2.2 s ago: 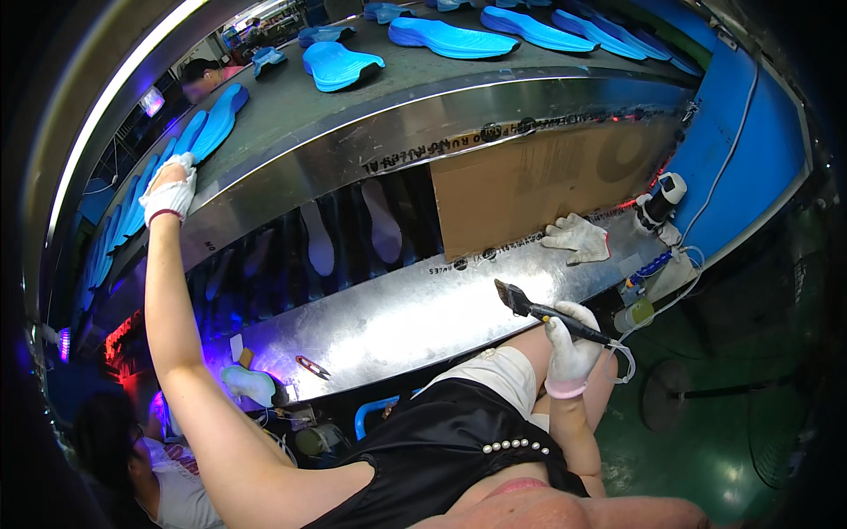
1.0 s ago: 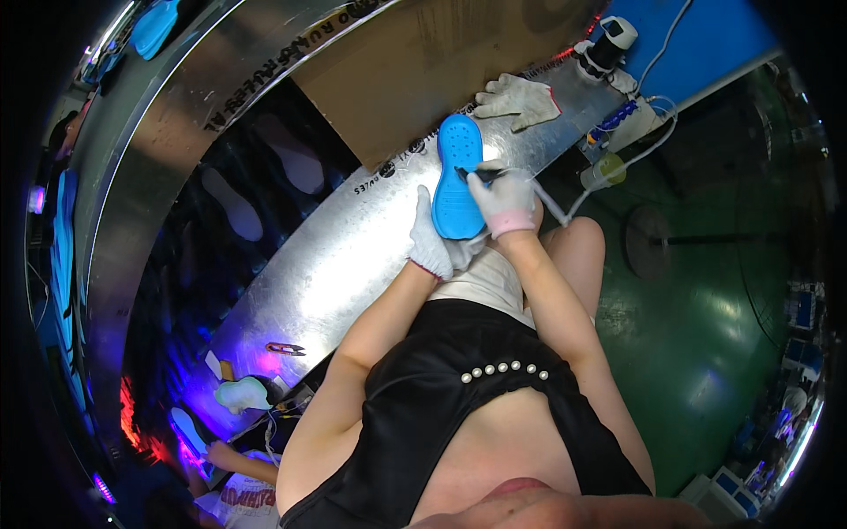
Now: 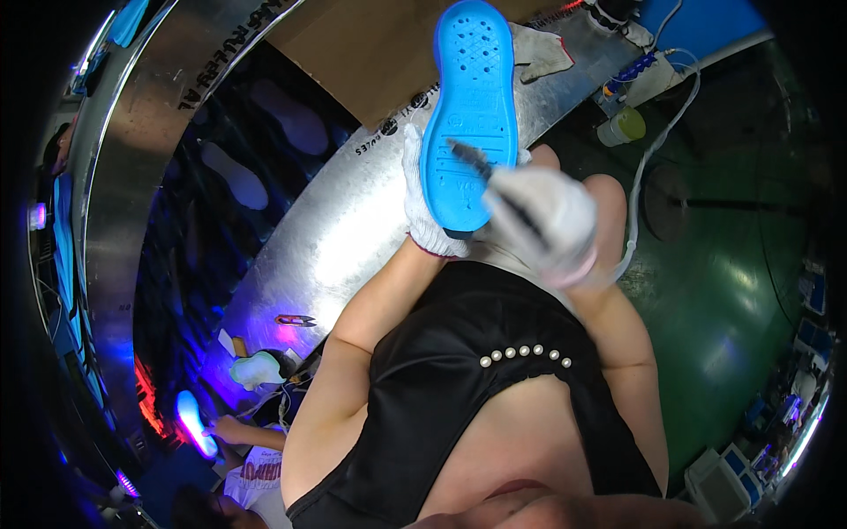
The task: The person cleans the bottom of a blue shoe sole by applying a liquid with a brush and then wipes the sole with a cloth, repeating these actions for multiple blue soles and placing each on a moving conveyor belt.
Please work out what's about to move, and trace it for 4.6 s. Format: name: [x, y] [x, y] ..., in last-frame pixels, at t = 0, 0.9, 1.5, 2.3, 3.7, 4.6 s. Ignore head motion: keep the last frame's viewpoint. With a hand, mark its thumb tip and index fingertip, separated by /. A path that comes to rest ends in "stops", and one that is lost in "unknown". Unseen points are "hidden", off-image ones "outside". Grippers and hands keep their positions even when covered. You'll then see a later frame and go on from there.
black brush with feed tube: [500, 192] [492, 217] [494, 245] [537, 249] [523, 179] [589, 146]
blue shoe sole: [471, 116] [482, 137] [481, 172] [456, 136] hidden hidden
left hand: [404, 130]/[486, 115] [404, 108]/[488, 112] [452, 102]/[493, 118] [401, 79]/[470, 99] unknown
right hand: [490, 214]/[495, 186] [504, 243]/[491, 231] [516, 264]/[489, 243] [551, 245]/[541, 226] [528, 194]/[536, 167] [591, 148]/[589, 136]

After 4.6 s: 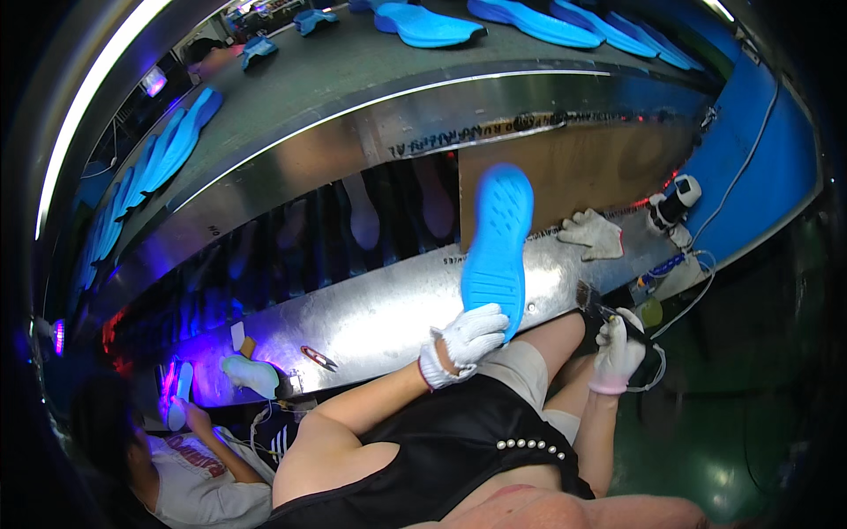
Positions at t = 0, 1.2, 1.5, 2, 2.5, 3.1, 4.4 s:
black brush with feed tube: [613, 316] [534, 316] [513, 337] [540, 318] [527, 337] [555, 312] [565, 333]
blue shoe sole: [496, 251] [535, 283] [530, 266] [527, 268] [546, 303] [552, 279] [542, 267]
left hand: [496, 348]/[501, 337] [483, 283]/[539, 287] [494, 275]/[541, 287] [476, 234]/[540, 260] [525, 248]/[549, 276] [504, 230]/[558, 268] [492, 224]/[545, 258]
right hand: [613, 317]/[615, 309] [536, 312]/[546, 299] [517, 333]/[522, 324] [528, 334]/[529, 323] [518, 354]/[519, 339] [537, 333]/[547, 314] [550, 338]/[555, 323]

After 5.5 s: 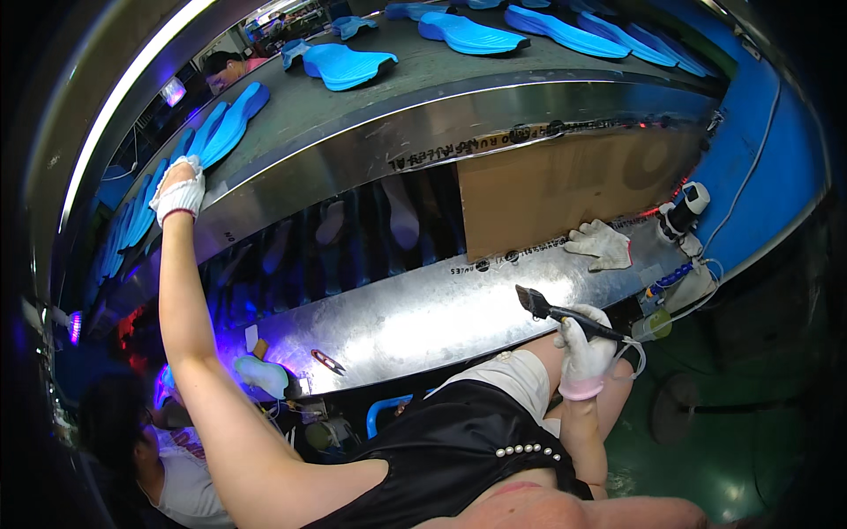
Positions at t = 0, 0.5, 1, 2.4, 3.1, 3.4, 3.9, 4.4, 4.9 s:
black brush with feed tube: [569, 316] [603, 316] [552, 292] [513, 361] [538, 364] [570, 351] [572, 333] [550, 321] [570, 326]
blue shoe sole: [199, 143] [441, 223] [524, 294] [560, 298] [551, 311] [548, 301] [551, 281] [522, 279] [278, 63]
left hand: [196, 170]/[192, 169] [469, 331]/[483, 320] [486, 289]/[527, 310] [512, 252]/[556, 280] [532, 263]/[549, 278] [516, 245]/[531, 258] [501, 249]/[553, 267] [461, 263]/[521, 268] [228, 89]/[236, 84]
right hand: [564, 320]/[574, 309] [609, 316]/[612, 309] [538, 290]/[545, 294] [528, 380]/[515, 367] [549, 380]/[539, 358] [569, 365]/[567, 349] [557, 343]/[560, 332] [546, 327]/[555, 314] [563, 334]/[573, 320]

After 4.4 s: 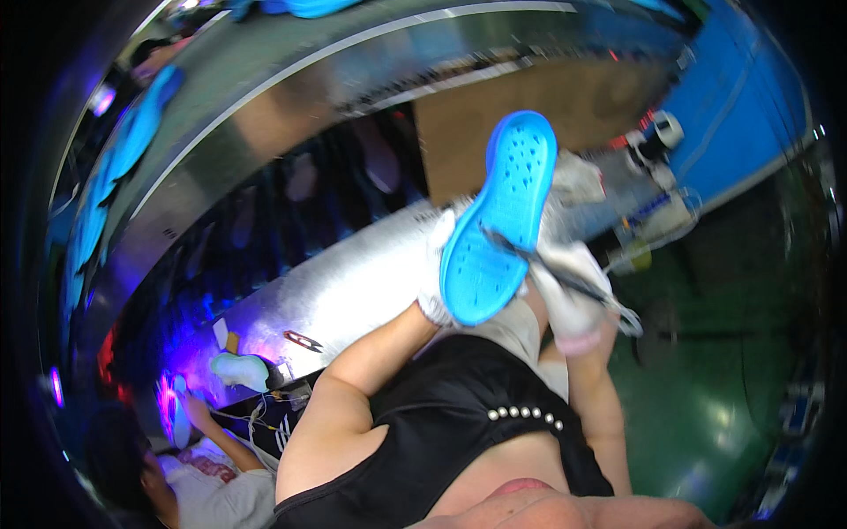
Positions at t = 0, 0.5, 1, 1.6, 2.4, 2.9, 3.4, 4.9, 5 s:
black brush with feed tube: [543, 262] [562, 265] [574, 249] [590, 253] [560, 239] [491, 305] [533, 273] [580, 270] [556, 293]
blue shoe sole: [499, 218] [202, 18] stops
blue shoe sole: hidden [111, 165] [177, 95] [486, 250] [517, 223] [517, 211] [520, 215] [523, 224] [513, 225]
left hand: [430, 209]/[499, 206] [144, 70]/[155, 63] [190, 129]/[183, 112] [461, 281]/[470, 277] [461, 229]/[517, 232] [498, 238]/[527, 240] [452, 193]/[515, 200] [475, 159]/[507, 193] [469, 156]/[506, 194]
right hand: [537, 268]/[547, 254] [555, 274]/[565, 257] [580, 253]/[583, 243] [602, 253]/[599, 248] [529, 250]/[537, 240] [502, 291]/[507, 276] [528, 289]/[531, 274] [574, 294]/[570, 279] [564, 300]/[561, 284]

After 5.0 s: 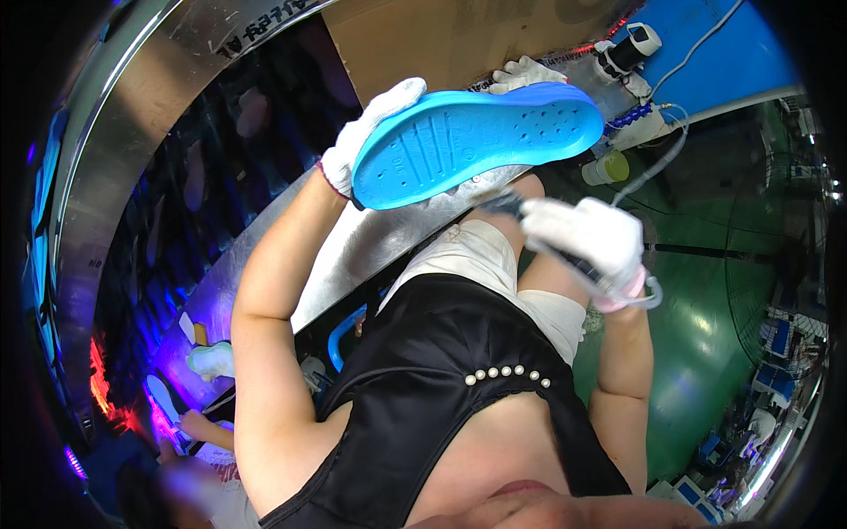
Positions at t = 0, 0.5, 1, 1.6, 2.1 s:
black brush with feed tube: [536, 225] [521, 166] [551, 201] [527, 168] [567, 164]
blue shoe sole: [474, 143] [495, 121] hidden hidden hidden
left hand: [410, 69]/[462, 108] [417, 95]/[501, 108] unknown
right hand: [546, 232]/[542, 214] [514, 186]/[514, 169] [548, 222]/[571, 194] [519, 176]/[521, 159] [576, 166]/[575, 156]

